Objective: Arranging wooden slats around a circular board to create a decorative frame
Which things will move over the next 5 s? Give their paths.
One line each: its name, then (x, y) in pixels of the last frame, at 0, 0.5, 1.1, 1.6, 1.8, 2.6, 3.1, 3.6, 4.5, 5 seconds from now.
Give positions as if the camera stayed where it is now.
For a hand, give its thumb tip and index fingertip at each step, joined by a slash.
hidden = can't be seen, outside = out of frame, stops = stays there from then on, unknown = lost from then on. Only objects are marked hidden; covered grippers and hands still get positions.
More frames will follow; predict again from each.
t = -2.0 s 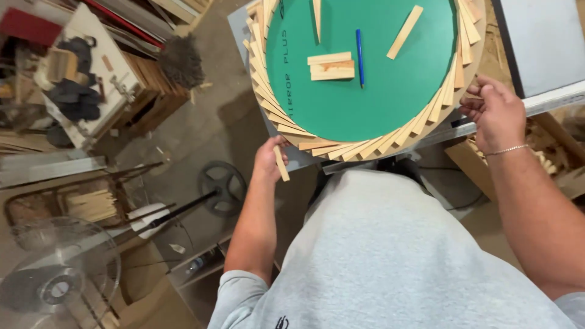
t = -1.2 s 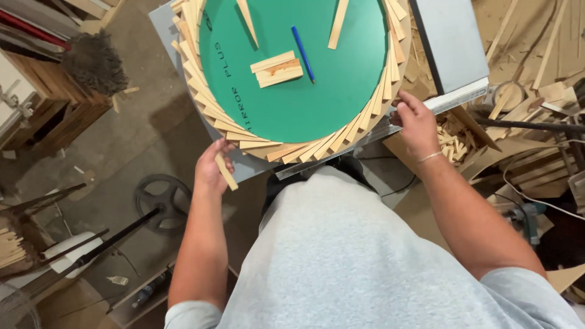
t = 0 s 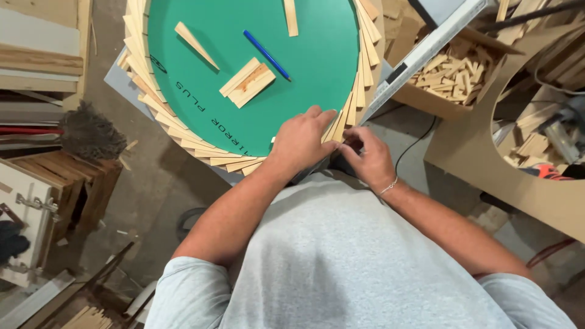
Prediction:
pale tapered wooden slat: (282, 143) (283, 142) (282, 141) hidden hidden hidden hidden (224, 206) (245, 201) (229, 196)
left hand: (335, 148)/(334, 115) (335, 145)/(337, 113) (333, 145)/(338, 113) (299, 143)/(298, 126) (291, 158)/(282, 145) (307, 162)/(301, 148) (300, 170)/(289, 149) (270, 186)/(259, 186) (257, 190)/(249, 193) (240, 184)/(223, 176)
right hand: (340, 145)/(345, 131) (350, 126)/(356, 113) (352, 126)/(367, 100) (337, 149)/(340, 135) (341, 148)/(344, 138) (318, 155)/(324, 148) (320, 160)/(326, 152) (313, 179)/(307, 169) (287, 171)/(275, 154) (289, 167)/(278, 153)

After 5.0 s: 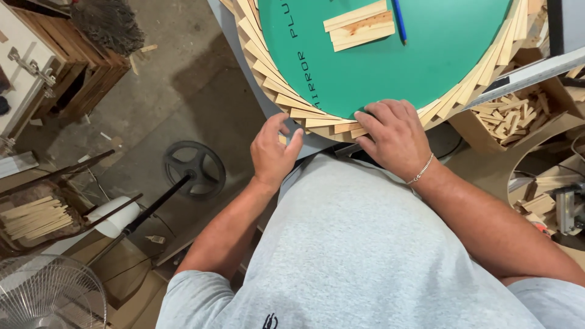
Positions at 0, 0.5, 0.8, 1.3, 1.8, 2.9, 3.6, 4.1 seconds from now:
pale tapered wooden slat: (282, 141) (286, 137) (286, 137) (287, 137) (286, 137) (269, 124) (257, 104) (256, 104)
left hand: (298, 133)/(286, 117) (307, 131)/(292, 116) (304, 131)/(291, 117) (308, 131)/(293, 118) (308, 131)/(293, 119) (278, 117)/(257, 88) (267, 102)/(245, 65) (267, 103)/(254, 66)
right hand: (358, 135)/(357, 116) (358, 135)/(358, 115) (359, 136)/(358, 115) (359, 138)/(358, 116) (400, 128)/(412, 105) (444, 138)/(450, 135) stops

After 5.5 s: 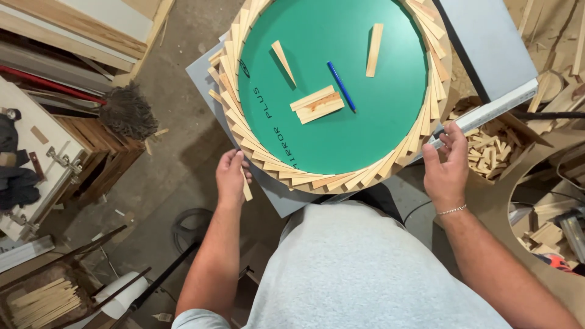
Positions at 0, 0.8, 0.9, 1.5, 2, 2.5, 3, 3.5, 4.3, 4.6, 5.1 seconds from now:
pale tapered wooden slat: (245, 185) (254, 201) (252, 202) (215, 158) (216, 140) (216, 122) (217, 101) (220, 104) (261, 159) (283, 181) (318, 214)
left hand: (240, 154)/(240, 151) (247, 171)/(253, 173) (247, 176)/(249, 172) (222, 153)/(215, 142) (231, 117)/(239, 105) (231, 119)/(238, 106) (237, 116)/(238, 103) (239, 123)/(239, 106) (273, 153)/(268, 144) (327, 211)/(327, 198) (329, 207)/(324, 201)
right hand: (425, 146)/(452, 126) (459, 123)/(474, 105) (463, 118)/(475, 101) (454, 93)/(453, 76) (450, 88)/(442, 80) (449, 88)/(443, 79) (444, 91)/(442, 78) (449, 91)/(445, 79) (448, 105)/(453, 92) (374, 180)/(372, 172) (347, 189)/(347, 178)

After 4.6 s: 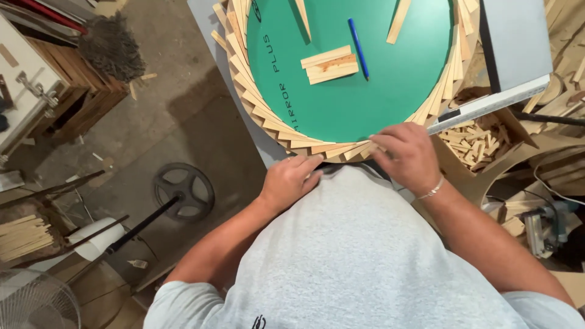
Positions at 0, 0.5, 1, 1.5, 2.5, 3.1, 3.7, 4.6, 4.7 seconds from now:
pale tapered wooden slat: (279, 136) (309, 176) (302, 176) (296, 176) (286, 185) (281, 179) hidden hidden hidden
reddish tapered wooden slat: (344, 150) (344, 150) (344, 150) (327, 157) (317, 174) (313, 165) (337, 159) (349, 150) (349, 148)
left hand: (319, 174)/(320, 161) (322, 170)/(317, 164) (312, 166)/(305, 156) (308, 170)/(302, 162) (299, 182)/(295, 175) (295, 177)/(291, 167) (319, 170)/(315, 163) (335, 161)/(330, 151) (331, 165)/(324, 161)
right hand: (371, 149)/(371, 140) (342, 154)/(344, 144) (335, 153)/(341, 147) (326, 154)/(335, 153) (331, 183)/(341, 180) (332, 183)/(337, 162) (366, 184)/(368, 173) (372, 180)/(371, 164) (367, 182)/(365, 167)

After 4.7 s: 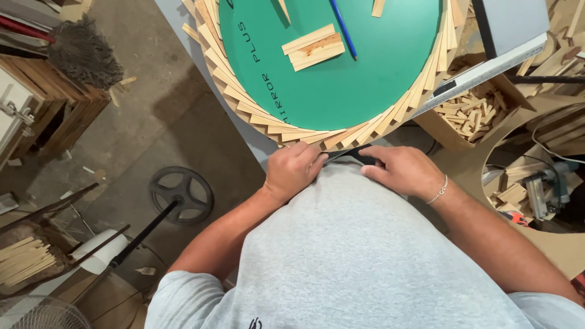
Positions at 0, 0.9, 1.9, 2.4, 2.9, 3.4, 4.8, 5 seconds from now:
pale tapered wooden slat: hidden hidden (303, 160) (331, 122) (337, 67) (343, 65) stops
left hand: (325, 156)/(317, 152) (327, 167)/(328, 151) (323, 165)/(323, 150) (337, 120)/(348, 101) (367, 95)/(383, 78) (430, 71)/(435, 32) outside outside
right hand: (364, 169)/(361, 153) (353, 164)/(348, 146) (416, 114)/(420, 109) (428, 103)/(421, 100) (477, 33)/(477, 27) outside outside outside

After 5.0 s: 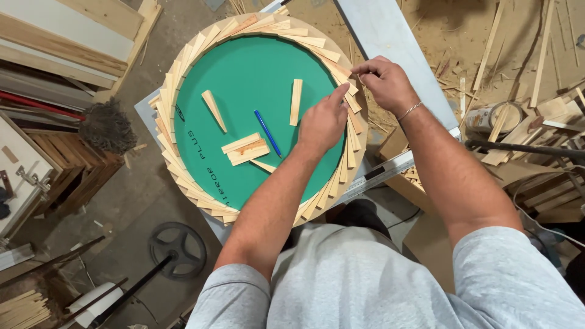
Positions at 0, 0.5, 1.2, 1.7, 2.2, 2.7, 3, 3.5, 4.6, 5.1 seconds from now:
left hand: (345, 105)/(346, 84) (344, 104)/(346, 84) (341, 108)/(341, 92) (339, 108)/(339, 98) (340, 109)/(341, 89) (339, 110)/(346, 85) (338, 109)/(345, 85) (338, 110)/(345, 86) (149, 188)/(140, 181) (156, 165)/(151, 159)
right hand: (363, 74)/(352, 71) (353, 73)/(351, 74) (358, 78)/(355, 74) (360, 84)/(355, 76) (362, 98)/(352, 93) (368, 88)/(358, 82) (380, 87)/(374, 81) (367, 85)/(357, 74) (365, 130)/(365, 119) (362, 135)/(363, 125)

